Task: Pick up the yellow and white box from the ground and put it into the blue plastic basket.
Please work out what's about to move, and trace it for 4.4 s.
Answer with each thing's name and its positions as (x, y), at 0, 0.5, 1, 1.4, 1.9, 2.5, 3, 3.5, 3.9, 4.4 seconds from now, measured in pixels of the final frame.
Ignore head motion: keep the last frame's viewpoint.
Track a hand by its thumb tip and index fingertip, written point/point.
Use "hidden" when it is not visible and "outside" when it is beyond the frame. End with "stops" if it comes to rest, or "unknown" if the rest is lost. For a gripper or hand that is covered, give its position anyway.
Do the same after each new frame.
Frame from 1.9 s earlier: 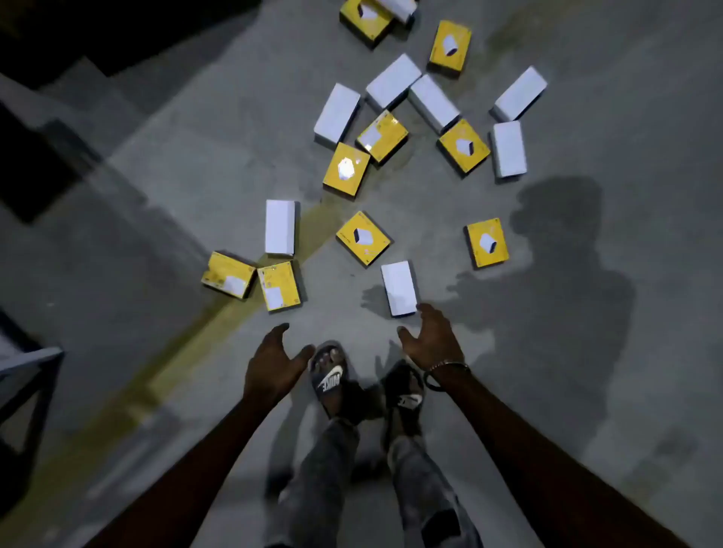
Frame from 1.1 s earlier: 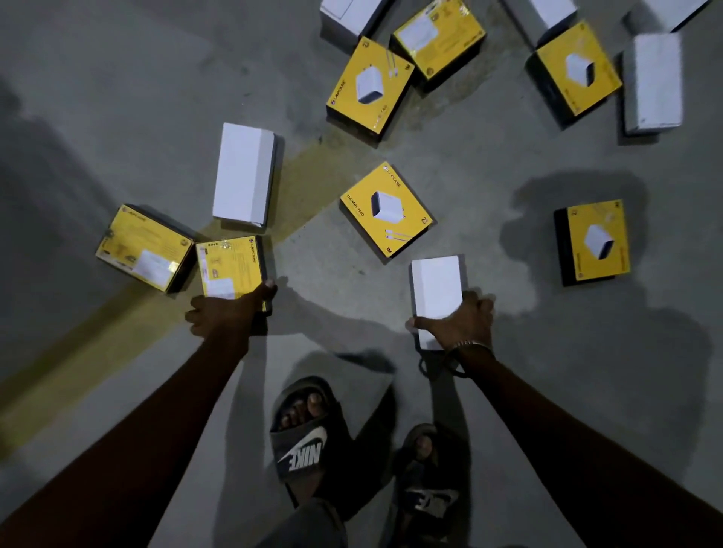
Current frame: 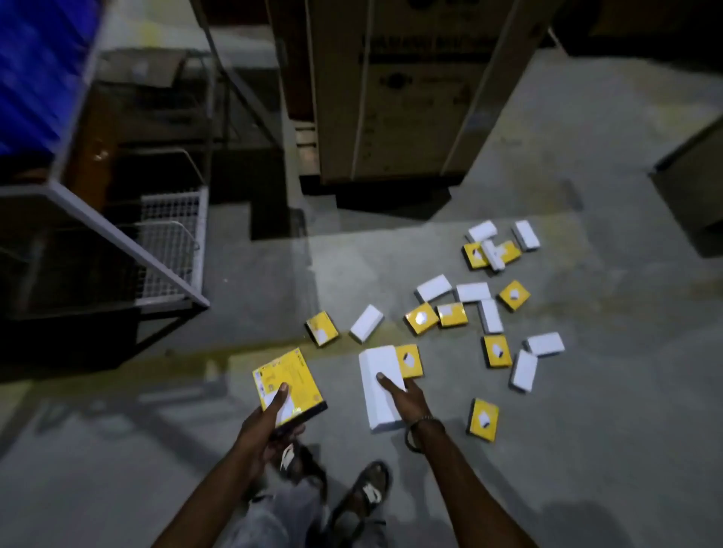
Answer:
yellow charger box: (288, 389) (107, 322) (20, 202) outside outside outside outside outside stops
white rectangular box: (382, 386) (256, 287) (148, 162) (17, 65) outside outside stops
left hand: (288, 391)/(293, 403) (98, 325)/(114, 328) (5, 200)/(23, 208) outside outside outside outside outside outside (223, 155)/(225, 147)
right hand: (375, 380)/(385, 393) (234, 277)/(260, 289) (128, 142)/(144, 157) outside/(7, 50) outside outside outside outside (107, 2)/(105, 0) (266, 164)/(269, 162)

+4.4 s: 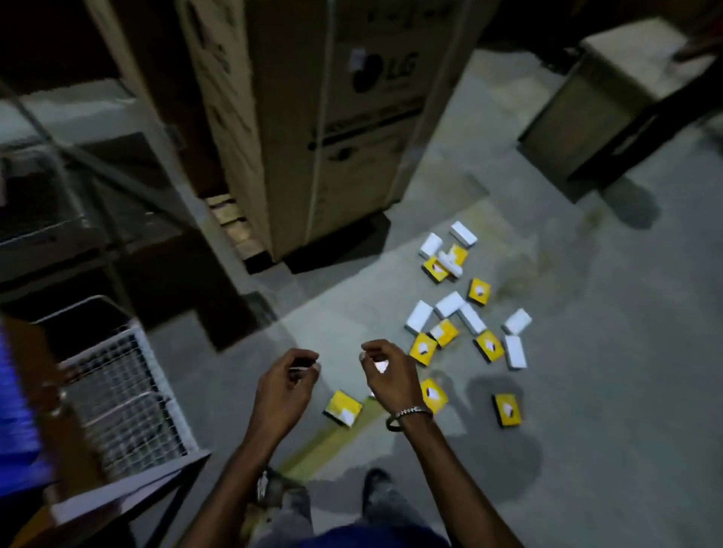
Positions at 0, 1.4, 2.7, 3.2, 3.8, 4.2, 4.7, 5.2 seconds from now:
white rectangular box: (380, 368) (380, 368) (430, 362) (306, 379) (114, 344) outside outside outside
yellow charger box: (433, 394) (433, 394) (495, 338) (387, 316) (196, 221) (58, 210) outside outside
left hand: (315, 369)/(318, 362) (393, 397)/(375, 399) (463, 377)/(451, 371) (368, 393)/(336, 391) (172, 315)/(146, 328) (6, 304)/(1, 313) outside outside
right hand: (364, 356)/(363, 351) (427, 403)/(442, 382) (505, 340)/(503, 320) (406, 318)/(390, 286) (203, 210)/(187, 188) (58, 190)/(34, 175) outside outside

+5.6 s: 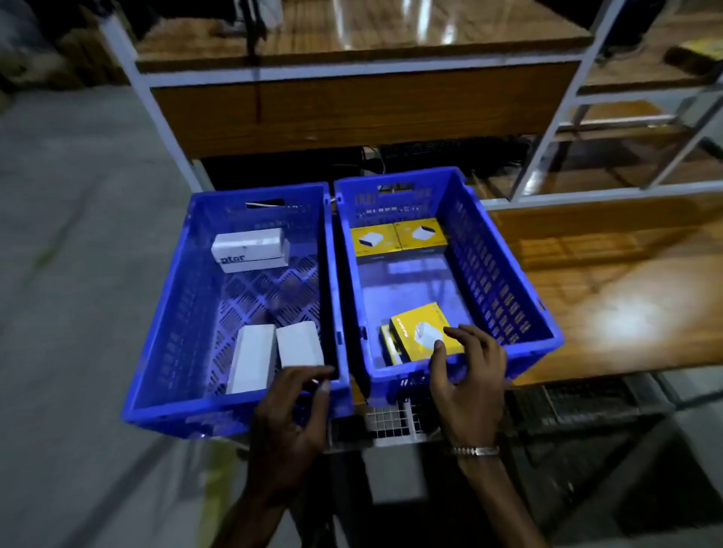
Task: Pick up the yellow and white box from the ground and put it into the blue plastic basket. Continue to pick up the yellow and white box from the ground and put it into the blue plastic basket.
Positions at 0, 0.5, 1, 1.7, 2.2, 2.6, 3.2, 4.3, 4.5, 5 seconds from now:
left hand: (323, 384)/(330, 375) (421, 440)/(435, 429) outside outside outside outside outside outside outside unknown
right hand: (445, 347)/(451, 334) (515, 454)/(547, 458) outside outside outside outside outside outside outside outside

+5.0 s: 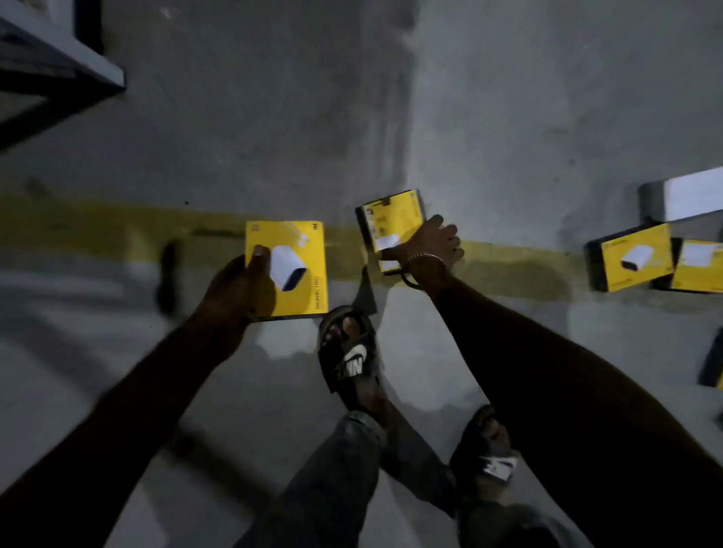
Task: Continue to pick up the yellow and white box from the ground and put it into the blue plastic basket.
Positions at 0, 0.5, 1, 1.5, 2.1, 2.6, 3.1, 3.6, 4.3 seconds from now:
yellow charger box: (396, 358) outside hidden hidden hidden hidden hidden hidden hidden
yellow charger box: (393, 229) outside hidden hidden hidden hidden hidden hidden hidden

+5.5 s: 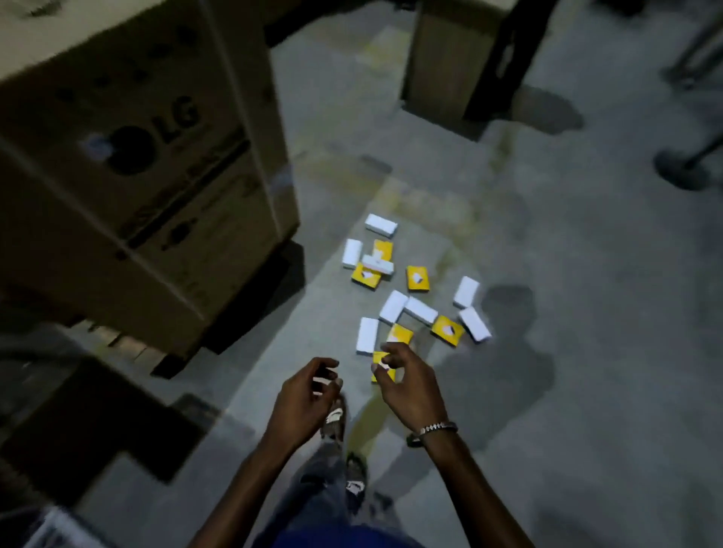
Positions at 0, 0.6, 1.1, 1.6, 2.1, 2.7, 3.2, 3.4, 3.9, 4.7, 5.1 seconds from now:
white rectangular box: (465, 292) (465, 292) (465, 292) (465, 292) (480, 301) (509, 287) (542, 296) (514, 326) (377, 482) outside outside
white rectangular box: (474, 324) (474, 324) (474, 324) (474, 324) (483, 334) (561, 299) (580, 285) (561, 281) (430, 377) outside outside
left hand: (338, 379)/(339, 368) (471, 289)/(475, 285) (504, 281)/(502, 279) (495, 304)/(483, 304) (494, 306)/(470, 302) (523, 282)/(514, 292) (554, 288)/(540, 296) (527, 322)/(517, 331) (394, 478)/(384, 476) outside unknown
right hand: (374, 367)/(379, 350) (524, 295)/(527, 284) (561, 274)/(557, 273) (511, 322)/(519, 320) (479, 336)/(489, 334) (555, 307)/(564, 301) (581, 291)/(579, 284) (565, 289)/(556, 277) (442, 390)/(419, 367) outside outside

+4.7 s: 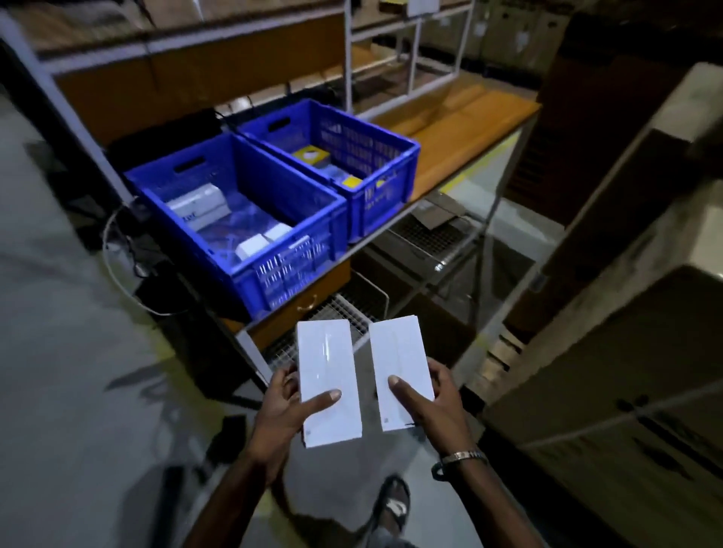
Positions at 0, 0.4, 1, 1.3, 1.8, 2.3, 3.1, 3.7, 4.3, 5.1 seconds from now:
white rectangular box: (329, 382) (279, 240) (250, 225) (230, 217) hidden hidden hidden hidden hidden hidden
white rectangular box: (401, 372) (346, 232) (277, 209) (275, 188) hidden hidden hidden hidden hidden hidden
left hand: (342, 401)/(310, 364) (287, 251)/(241, 227) (249, 224)/(233, 219) (283, 209)/(282, 207) (419, 353)/(427, 349) outside outside outside outside outside
right hand: (390, 384)/(416, 360) (343, 237)/(360, 225) (298, 213)/(301, 207) (323, 195)/(324, 194) (456, 367)/(463, 365) outside outside outside outside outside

